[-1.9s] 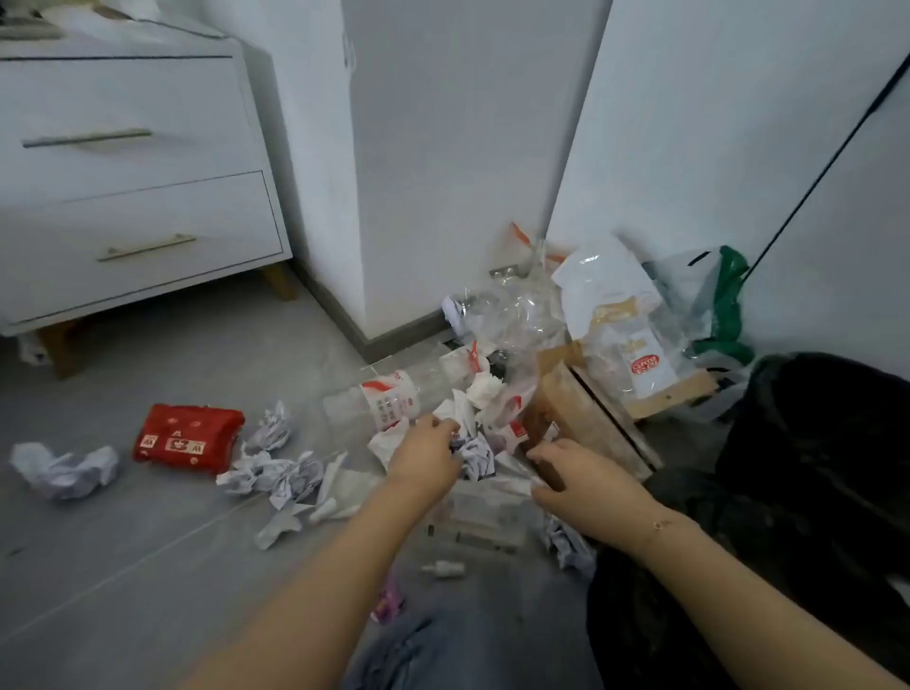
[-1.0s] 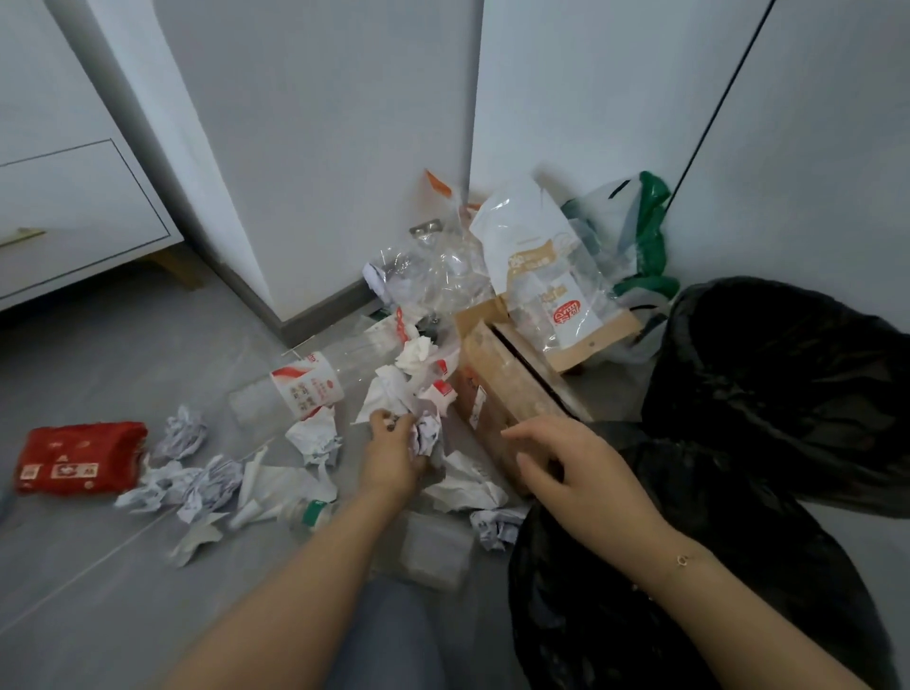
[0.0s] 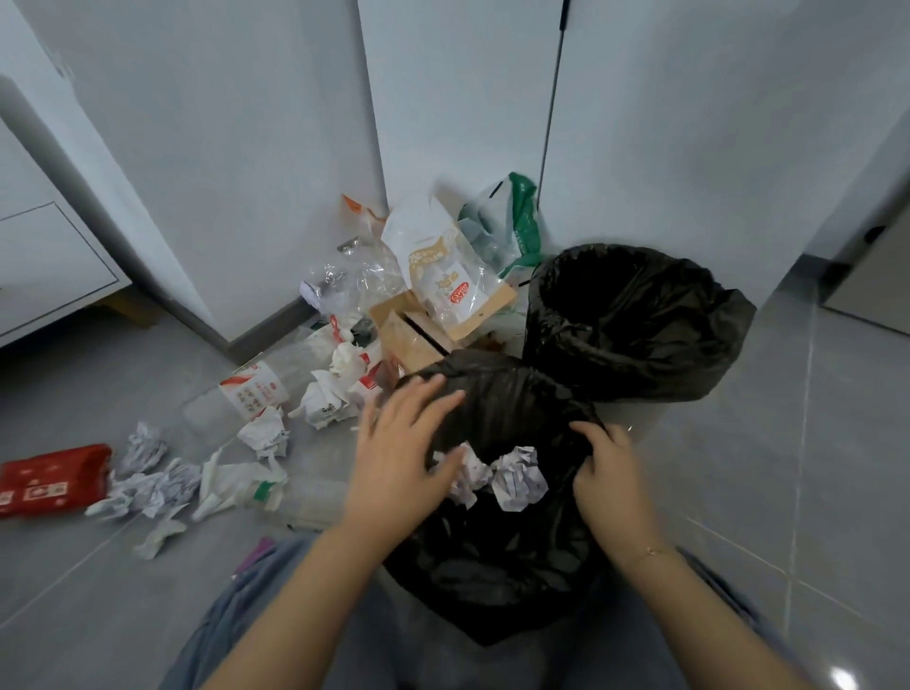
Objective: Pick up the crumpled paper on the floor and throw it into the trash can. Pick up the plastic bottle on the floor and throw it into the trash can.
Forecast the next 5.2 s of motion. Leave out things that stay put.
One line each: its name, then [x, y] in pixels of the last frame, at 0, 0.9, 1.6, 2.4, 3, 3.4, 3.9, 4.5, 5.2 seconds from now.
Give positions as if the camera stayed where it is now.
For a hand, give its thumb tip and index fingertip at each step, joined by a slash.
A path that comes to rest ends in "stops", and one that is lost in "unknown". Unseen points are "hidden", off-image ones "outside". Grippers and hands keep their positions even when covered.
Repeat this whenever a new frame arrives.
blue trash can with black liner: [493, 498] [522, 477] [541, 497] [561, 510] [561, 510] [561, 510] [561, 510] [484, 504] [408, 454]
crumpled printed paper ball: [381, 457] [381, 457] [381, 457] [381, 457] [385, 467] [422, 367] [526, 524] [526, 524] hidden
crumpled white paper scrap: [363, 425] [363, 425] [363, 425] [363, 425] [363, 425] [409, 433] [488, 394] [462, 501] [462, 501]
left hand: [466, 445]/[457, 382] [402, 449]/[404, 367] [439, 404]/[443, 395] [345, 427]/[358, 428] [302, 438]/[313, 422] [402, 443]/[409, 420] [522, 403]/[512, 385] [400, 418]/[404, 390] [154, 446]/[170, 428]
right hand: [592, 467]/[572, 423] [490, 513]/[464, 484] [494, 435]/[471, 398] [410, 416]/[429, 419] [391, 476]/[390, 457] [417, 386]/[416, 374] [538, 456]/[550, 426] [523, 491]/[517, 472] [255, 485]/[255, 449]

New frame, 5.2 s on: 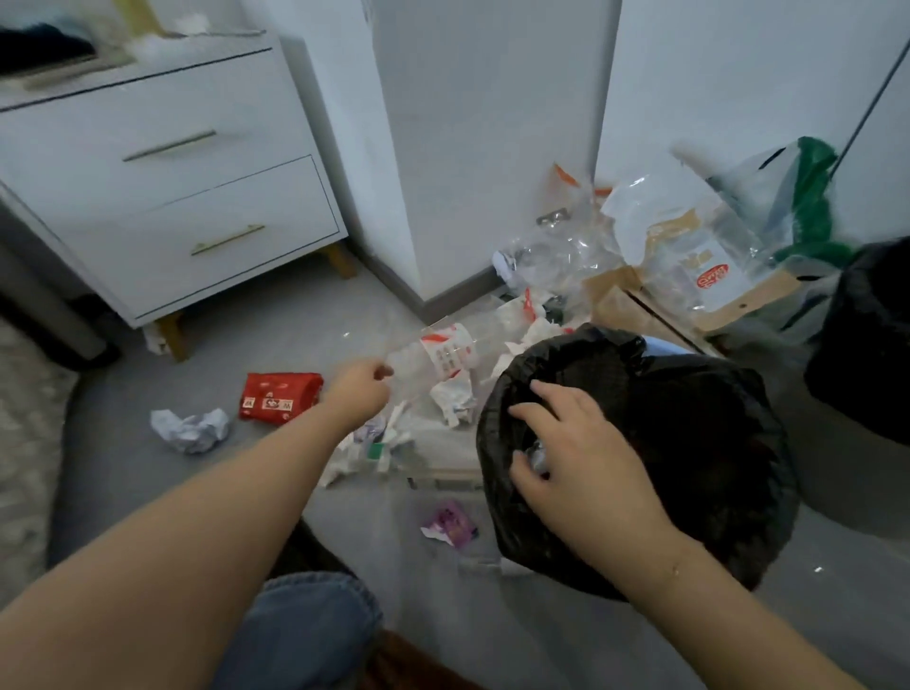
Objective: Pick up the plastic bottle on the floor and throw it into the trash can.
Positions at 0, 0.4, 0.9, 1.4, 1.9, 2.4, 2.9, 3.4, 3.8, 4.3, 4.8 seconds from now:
blue trash can with black liner: [643, 455] [651, 468] [651, 468] [651, 468] [651, 468] [651, 468] [663, 483] [743, 489] [752, 492] [747, 491] [742, 490]
large crumpled printed paper: [370, 428] [358, 419] [360, 404] [361, 359] [338, 348] [645, 393] [776, 532] stops
clear plastic bottle with green label: [441, 462] [441, 462] [443, 466] [452, 482] [452, 402] [803, 392] [831, 378] outside outside outside outside
left hand: [380, 385]/[389, 371] [374, 430]/[356, 396] [372, 403]/[362, 408] [373, 344]/[377, 348] [342, 325]/[360, 323] [709, 397]/[655, 377] [592, 409]/[592, 353] [649, 384]/[659, 342] [650, 387]/[664, 340] [646, 387]/[657, 343] [600, 413]/[588, 383]
right hand: [514, 450]/[509, 411] [381, 472]/[380, 438] [438, 468]/[426, 418] [448, 508]/[460, 438] [419, 432]/[496, 347] [858, 397]/outside [880, 393]/outside outside outside outside [730, 449]/[702, 430]

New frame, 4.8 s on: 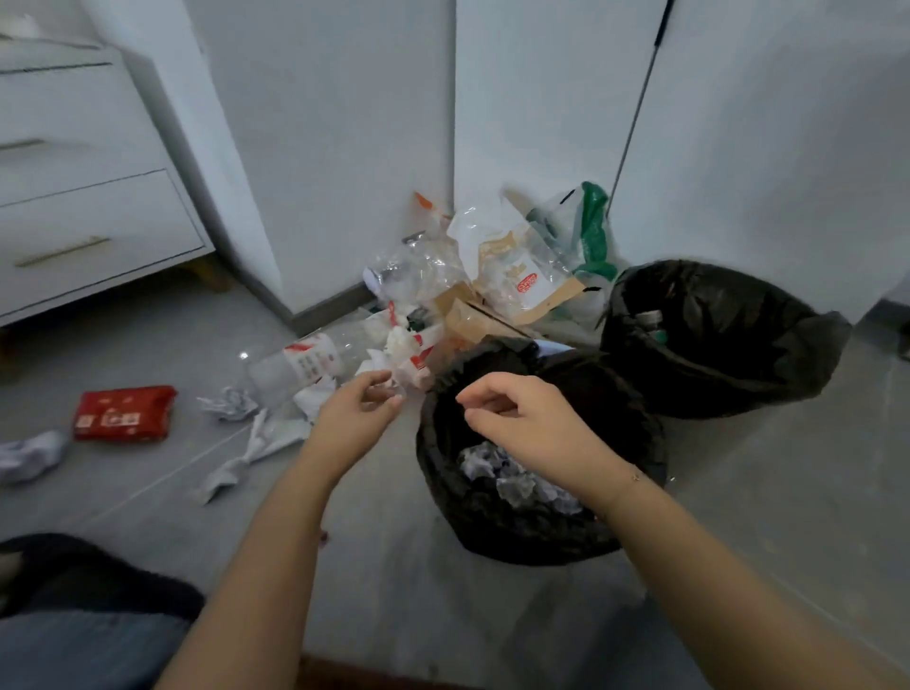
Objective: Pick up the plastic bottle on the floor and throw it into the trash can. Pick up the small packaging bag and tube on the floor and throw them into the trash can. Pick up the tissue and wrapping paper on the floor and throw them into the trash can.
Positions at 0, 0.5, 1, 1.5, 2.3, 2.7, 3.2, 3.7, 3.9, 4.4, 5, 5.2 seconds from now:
small purple packet: [298, 538] [298, 538] [298, 538] [298, 538] [302, 541] [321, 489] [523, 394] [502, 442] stops
small clear tube with white cap: hidden hidden hidden outside [264, 534] [238, 477] [378, 383] [614, 336] [690, 291] hidden hidden hidden
left hand: [400, 397]/[396, 374] [215, 594]/[216, 589] [150, 684]/[170, 662] outside [277, 546]/[256, 537] [249, 473]/[255, 483] [372, 375]/[396, 369] [614, 341]/[616, 323] [688, 299]/[682, 282] [637, 305]/[639, 295] [332, 390]/[338, 375] [268, 437]/[266, 420]
right hand: [466, 409]/[451, 398] [292, 554]/[293, 536] outside outside [290, 536]/[316, 512] [299, 493]/[302, 507] [517, 405]/[520, 419] [660, 401]/[657, 383] [730, 355]/[729, 334] [704, 332]/[697, 310] [365, 364]/[356, 357] [308, 404]/[308, 394]

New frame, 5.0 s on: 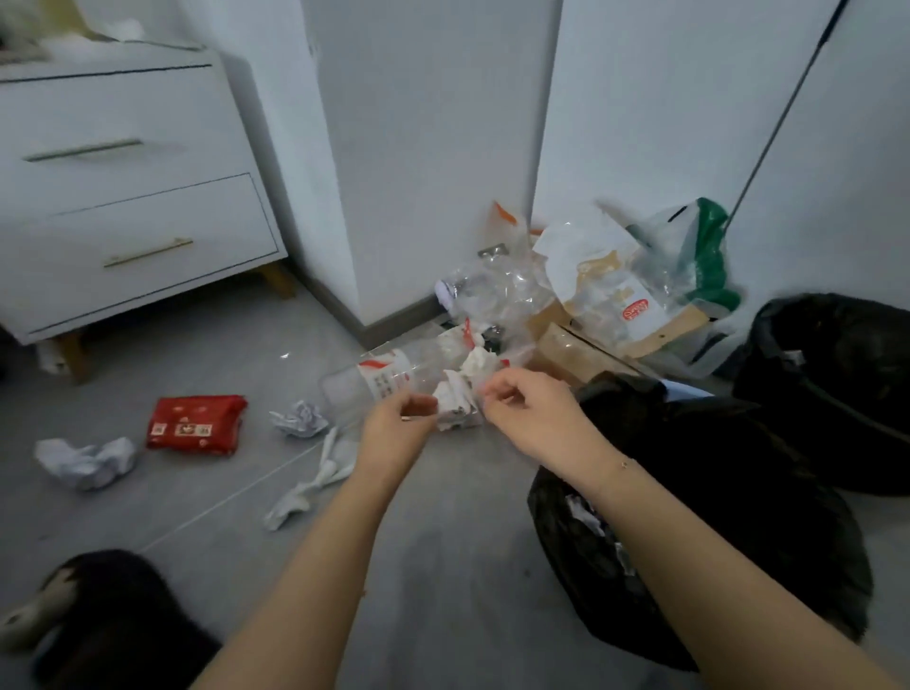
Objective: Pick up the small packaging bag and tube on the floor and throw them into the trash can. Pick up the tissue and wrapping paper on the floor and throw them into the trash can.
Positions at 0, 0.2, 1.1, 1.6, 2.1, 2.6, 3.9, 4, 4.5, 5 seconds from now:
small clear tube with white cap: hidden hidden hidden hidden [299, 486] [299, 486] [299, 486] [299, 486] [297, 476] [373, 458]
long white tissue: [324, 472] [324, 472] [356, 475] [360, 471] [300, 474] [287, 505] [332, 544] [315, 548] [286, 560] [331, 488]
crumpled white wrapping paper: [389, 423] [389, 423] [386, 420] [418, 466] [436, 491] [416, 514] [346, 548] [323, 557] [295, 563] [340, 492]
left hand: [432, 421]/[439, 405] [353, 464]/[348, 443] [358, 482]/[354, 468] [342, 477]/[355, 486] [263, 451]/[278, 473] [278, 476]/[271, 479] [299, 495]/[316, 502] [291, 510]/[291, 513] [263, 534]/[255, 524] [309, 462]/[302, 452]
right hand: [486, 401]/[473, 392] [407, 436]/[404, 423] [390, 450]/[376, 419] [417, 451]/[417, 463] [440, 483]/[432, 478] [418, 512]/[412, 503] [332, 528]/[334, 520] [317, 538]/[313, 527] [308, 491]/[332, 470] [384, 461]/[410, 483]

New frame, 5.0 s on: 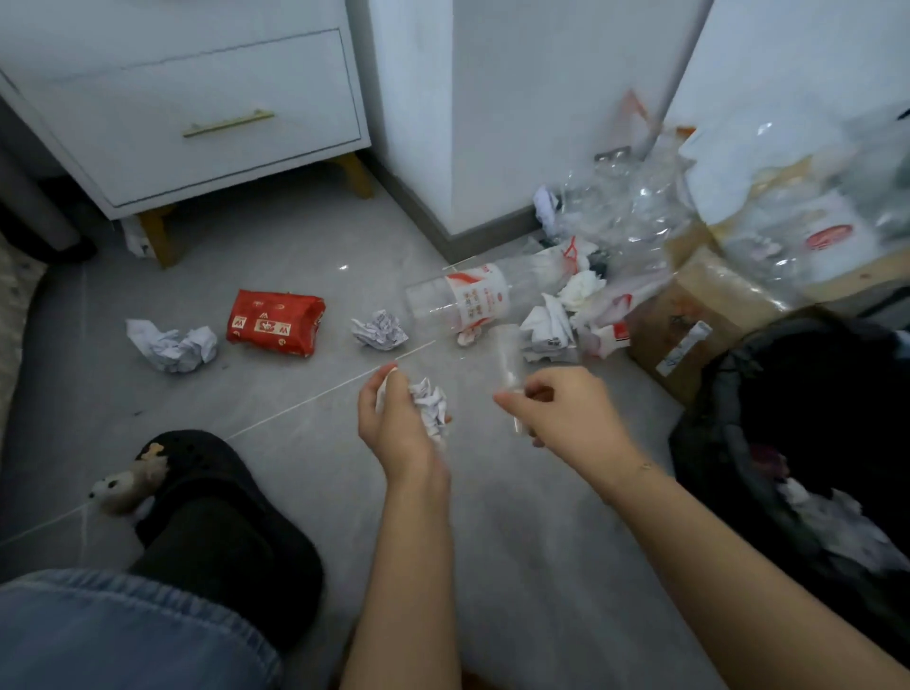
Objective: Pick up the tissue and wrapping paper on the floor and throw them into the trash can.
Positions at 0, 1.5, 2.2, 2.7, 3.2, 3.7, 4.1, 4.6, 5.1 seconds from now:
small crumpled printed paper ball: [378, 331] [378, 331] [378, 331] [378, 331] [378, 331] [378, 331] [360, 337] [366, 402] [398, 396]
long white tissue: [424, 407] [805, 464] stops
crumpled white wrapping paper: [434, 413] [868, 518] [868, 518] hidden hidden hidden hidden hidden hidden
crumpled white paper wad: [172, 347] [172, 347] [172, 347] [172, 347] [198, 347] [277, 409] [265, 401] [307, 388] [374, 386]
left hand: [404, 376]/[397, 364] outside [356, 369]/[389, 339] [218, 358]/[214, 334] [219, 358]/[209, 355] [292, 405]/[286, 412] [268, 396]/[264, 396] [305, 386]/[303, 379] [359, 379]/[364, 386]
right hand: [494, 388]/[519, 415] outside [474, 340]/[455, 337] [306, 357]/[293, 348] [315, 391]/[301, 380] [365, 364]/[360, 344] [356, 333]/[354, 314] [378, 386]/[364, 382] [376, 364]/[396, 373]

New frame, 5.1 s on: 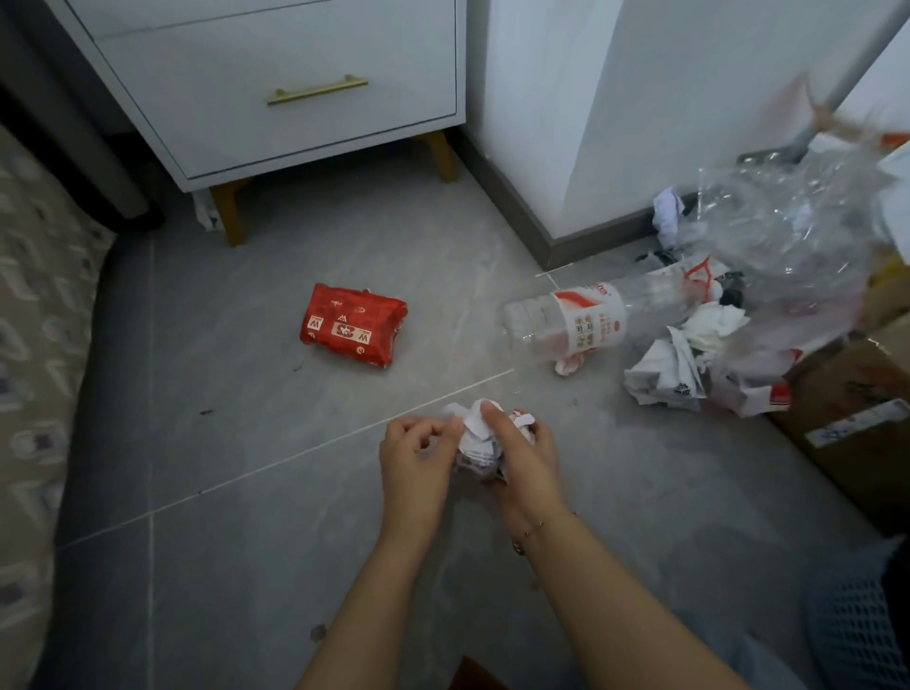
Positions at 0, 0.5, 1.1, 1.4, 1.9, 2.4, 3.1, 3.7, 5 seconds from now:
blue trash can with black liner: [867, 619] [867, 619] [867, 619] [867, 619] [867, 619] [867, 619] [860, 546] [795, 520] outside
small crumpled printed paper ball: [500, 447] [484, 432] [523, 429] [674, 460] hidden outside outside outside hidden
crumpled white paper wad: [476, 434] [467, 417] [506, 413] [647, 433] outside outside stops
red paper package: [354, 324] [360, 327] [395, 385] [460, 414] outside outside outside outside outside
left hand: [455, 419]/[460, 428] [373, 345]/[388, 277] [429, 377]/[410, 355] [469, 393]/[488, 378] outside outside outside outside [759, 436]/[794, 416]
right hand: [478, 405]/[492, 410] [485, 399]/[479, 398] [528, 393]/[516, 396] [670, 399]/[647, 388] outside outside outside outside outside

